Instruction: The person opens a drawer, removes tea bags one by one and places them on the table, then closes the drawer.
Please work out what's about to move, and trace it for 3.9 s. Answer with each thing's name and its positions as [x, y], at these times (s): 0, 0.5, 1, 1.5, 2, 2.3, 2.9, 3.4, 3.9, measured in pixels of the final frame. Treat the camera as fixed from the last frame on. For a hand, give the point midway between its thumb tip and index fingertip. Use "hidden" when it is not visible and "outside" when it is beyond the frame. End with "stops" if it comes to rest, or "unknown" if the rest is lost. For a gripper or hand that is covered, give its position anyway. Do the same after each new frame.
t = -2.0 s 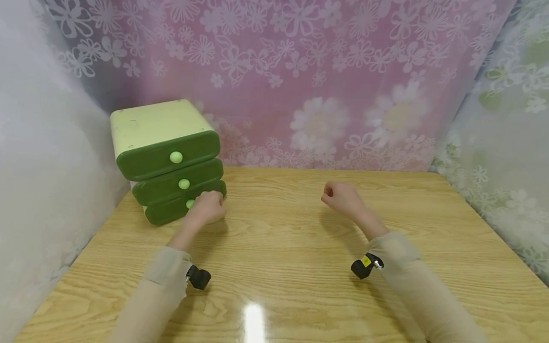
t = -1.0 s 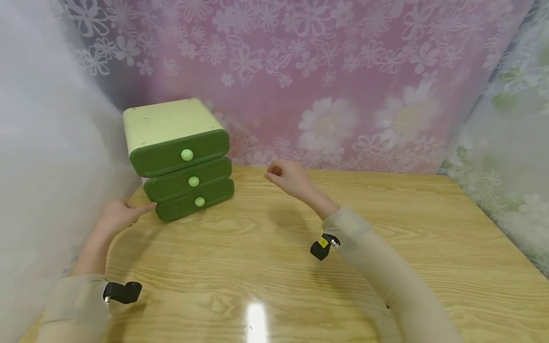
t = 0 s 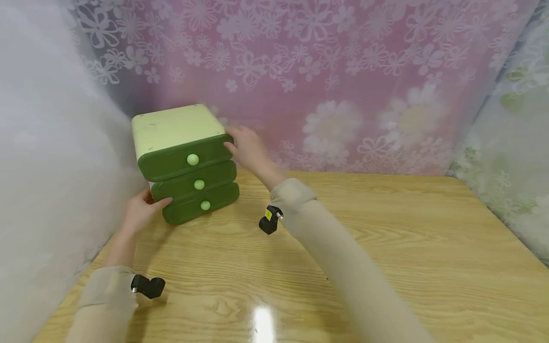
green three-drawer cabinet: [185, 160] [185, 159] [186, 160] [193, 159] [200, 160] [204, 160] [216, 161] [224, 162] [230, 161]
green drawer with round knob: [189, 158] [188, 159] [189, 159] [196, 159] [202, 160] [207, 161] [218, 162] [225, 163] [231, 162]
left hand: [173, 191] [174, 191] [174, 191] [179, 188] [186, 190] [190, 191] [199, 190] [205, 189] [210, 190]
right hand: [229, 138] [231, 137] [233, 136] [239, 137] [247, 139] [252, 141] [264, 143] [272, 144] [277, 145]

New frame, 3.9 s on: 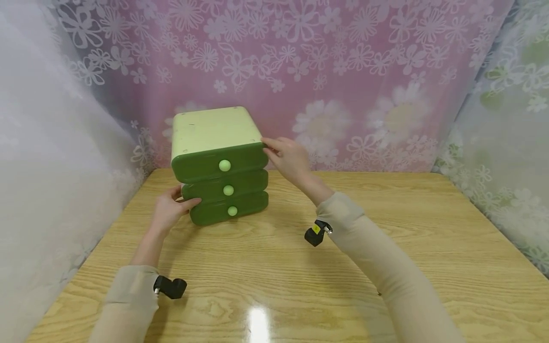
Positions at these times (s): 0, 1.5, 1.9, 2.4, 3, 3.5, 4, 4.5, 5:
green three-drawer cabinet: [220, 162] [245, 163] [250, 163] [261, 164] [273, 165] [280, 165] [286, 165] [295, 165] [302, 166]
green drawer with round knob: [222, 163] [246, 166] [250, 167] [261, 168] [272, 169] [280, 169] [286, 170] [295, 171] [303, 173]
left hand: [201, 191] [223, 192] [226, 191] [236, 192] [246, 193] [253, 193] [258, 192] [265, 192] [271, 193]
right hand: [267, 145] [293, 152] [298, 153] [308, 155] [321, 158] [329, 159] [336, 160] [346, 162] [356, 164]

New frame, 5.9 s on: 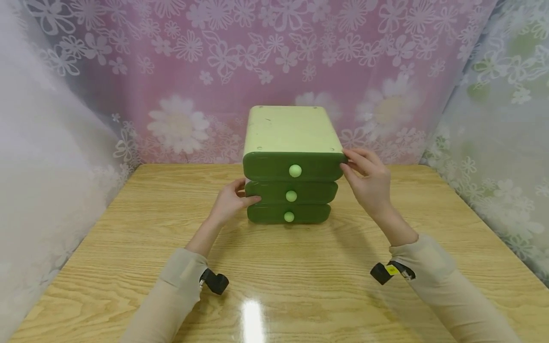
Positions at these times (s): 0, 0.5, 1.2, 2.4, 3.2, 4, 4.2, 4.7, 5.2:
green drawer with round knob: [295, 168] [297, 167] [298, 168] [300, 179] [302, 193] [303, 200] stops
right hand: [347, 158] [348, 158] [300, 173] [305, 191] [305, 218] [307, 231] [307, 235] [305, 240] [335, 221]

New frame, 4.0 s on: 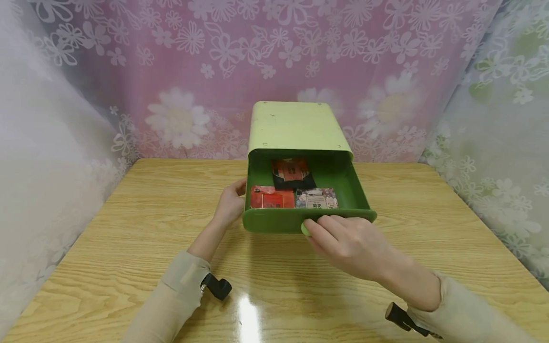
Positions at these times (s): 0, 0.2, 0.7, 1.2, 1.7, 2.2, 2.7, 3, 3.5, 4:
red and black tea bag: [293, 173] [293, 173] [293, 173] [293, 173] [293, 173] [290, 176] [290, 176] [289, 172] [304, 170] [379, 150]
right hand: [313, 229] [312, 233] [311, 238] [343, 220] [327, 166] [310, 183] [312, 186] [310, 179] [321, 169] [395, 155]

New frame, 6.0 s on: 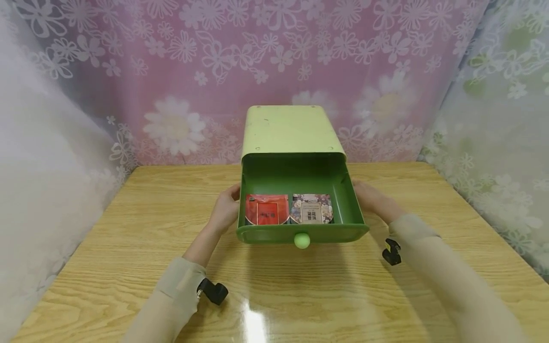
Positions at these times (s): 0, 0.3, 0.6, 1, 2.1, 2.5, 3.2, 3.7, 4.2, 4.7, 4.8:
floral pink and black tea bag: [311, 211] [311, 211] [311, 211] [311, 211] [311, 211] [311, 211] [315, 209] [321, 207] [324, 205] [321, 196] [328, 187]

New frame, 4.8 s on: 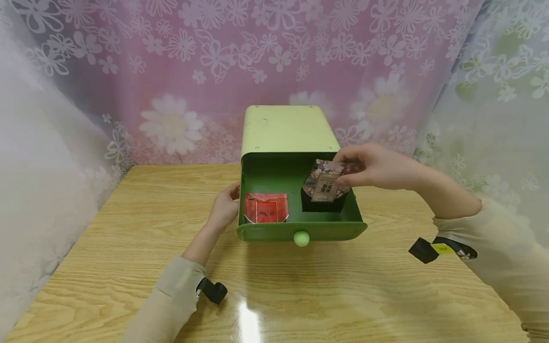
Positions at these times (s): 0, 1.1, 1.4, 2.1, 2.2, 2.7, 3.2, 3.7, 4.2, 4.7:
floral pink and black tea bag: [327, 186] [401, 158] [399, 176] [376, 178] [373, 180] [368, 187] stops
right hand: [343, 180] [415, 160] [404, 173] [385, 181] [384, 181] [380, 190] [383, 193] [385, 193] [381, 186] [379, 180]

